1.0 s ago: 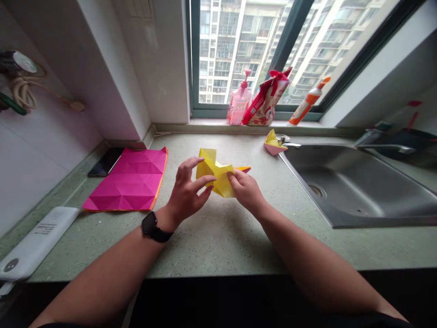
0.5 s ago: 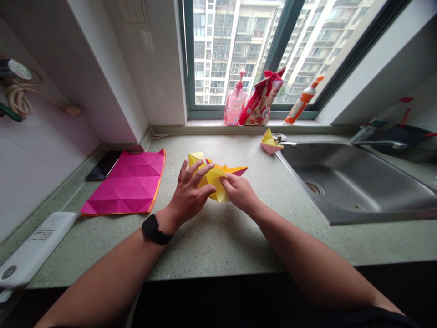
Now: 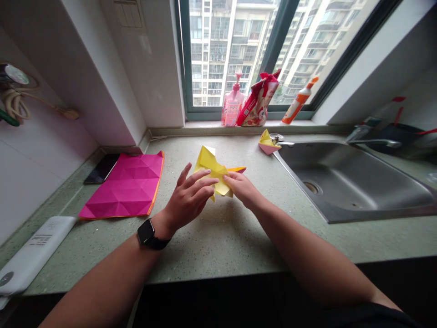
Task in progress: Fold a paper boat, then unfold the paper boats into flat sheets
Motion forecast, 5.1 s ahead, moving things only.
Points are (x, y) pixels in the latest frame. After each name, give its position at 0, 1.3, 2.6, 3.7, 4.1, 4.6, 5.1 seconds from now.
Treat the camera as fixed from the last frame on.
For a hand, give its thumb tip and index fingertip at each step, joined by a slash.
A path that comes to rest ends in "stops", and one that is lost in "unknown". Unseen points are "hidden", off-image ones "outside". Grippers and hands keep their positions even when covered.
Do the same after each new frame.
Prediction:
yellow creased paper sheet: (212, 172) (215, 174) (220, 214) (223, 185) (214, 181) (224, 167) (223, 162)
left hand: (209, 194)/(214, 199) (199, 178)/(206, 174) (201, 180)/(203, 184) (178, 161)/(174, 166) (169, 159)/(166, 160) (190, 173)/(188, 172) (182, 163)/(179, 168)
right hand: (219, 177)/(215, 181) (227, 173)/(220, 174) (217, 181)/(213, 180) unknown

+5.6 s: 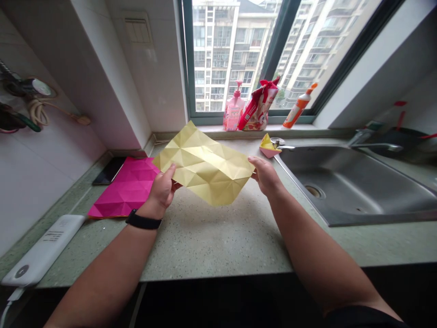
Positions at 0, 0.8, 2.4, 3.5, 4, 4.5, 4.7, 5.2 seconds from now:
yellow creased paper sheet: (205, 165) (198, 197) (209, 177) (132, 187) (142, 187) (137, 187) stops
left hand: (179, 165)/(180, 164) (180, 168)/(193, 169) (194, 173)/(203, 170) (126, 175)/(119, 174) (152, 167)/(149, 156) (156, 171)/(152, 163) (157, 171)/(153, 163) (156, 174)/(158, 175)
right hand: (247, 157)/(244, 159) (221, 189)/(216, 181) (218, 195)/(203, 180) (216, 186)/(213, 171) (216, 187)/(212, 172) (215, 187)/(211, 173) stops

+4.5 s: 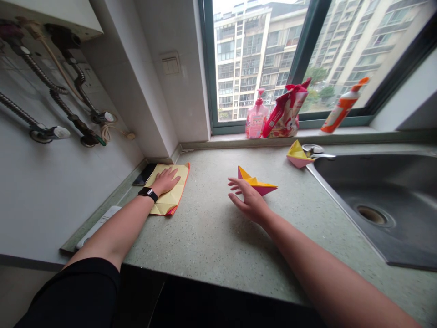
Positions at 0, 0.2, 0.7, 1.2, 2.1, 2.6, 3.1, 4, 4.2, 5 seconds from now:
orange-yellow paper boat: (254, 180) (254, 180) (254, 180) (254, 180) (249, 182) (253, 180) (249, 182) (241, 188) (241, 188) (234, 186)
magenta paper boat: (260, 190) (260, 190) (260, 190) (260, 190) (242, 182) (254, 189) (244, 194) (233, 199) (233, 198) (228, 197)
left hand: (180, 177)/(177, 169) (180, 177)/(178, 169) (179, 180)/(181, 181) (182, 192)/(182, 191) (179, 205)/(180, 189) (211, 187)/(212, 173) (224, 192)/(226, 181) (233, 203)/(234, 193) (231, 202)/(232, 193) (225, 190)/(225, 182)
right hand: (230, 195)/(227, 181) (231, 195)/(227, 182) (229, 196)/(225, 184) (228, 197)/(224, 186) (246, 184)/(239, 182) (266, 174)/(266, 178) (255, 182)/(256, 182) (244, 190)/(246, 189) (244, 190)/(247, 186) (236, 184)/(240, 182)

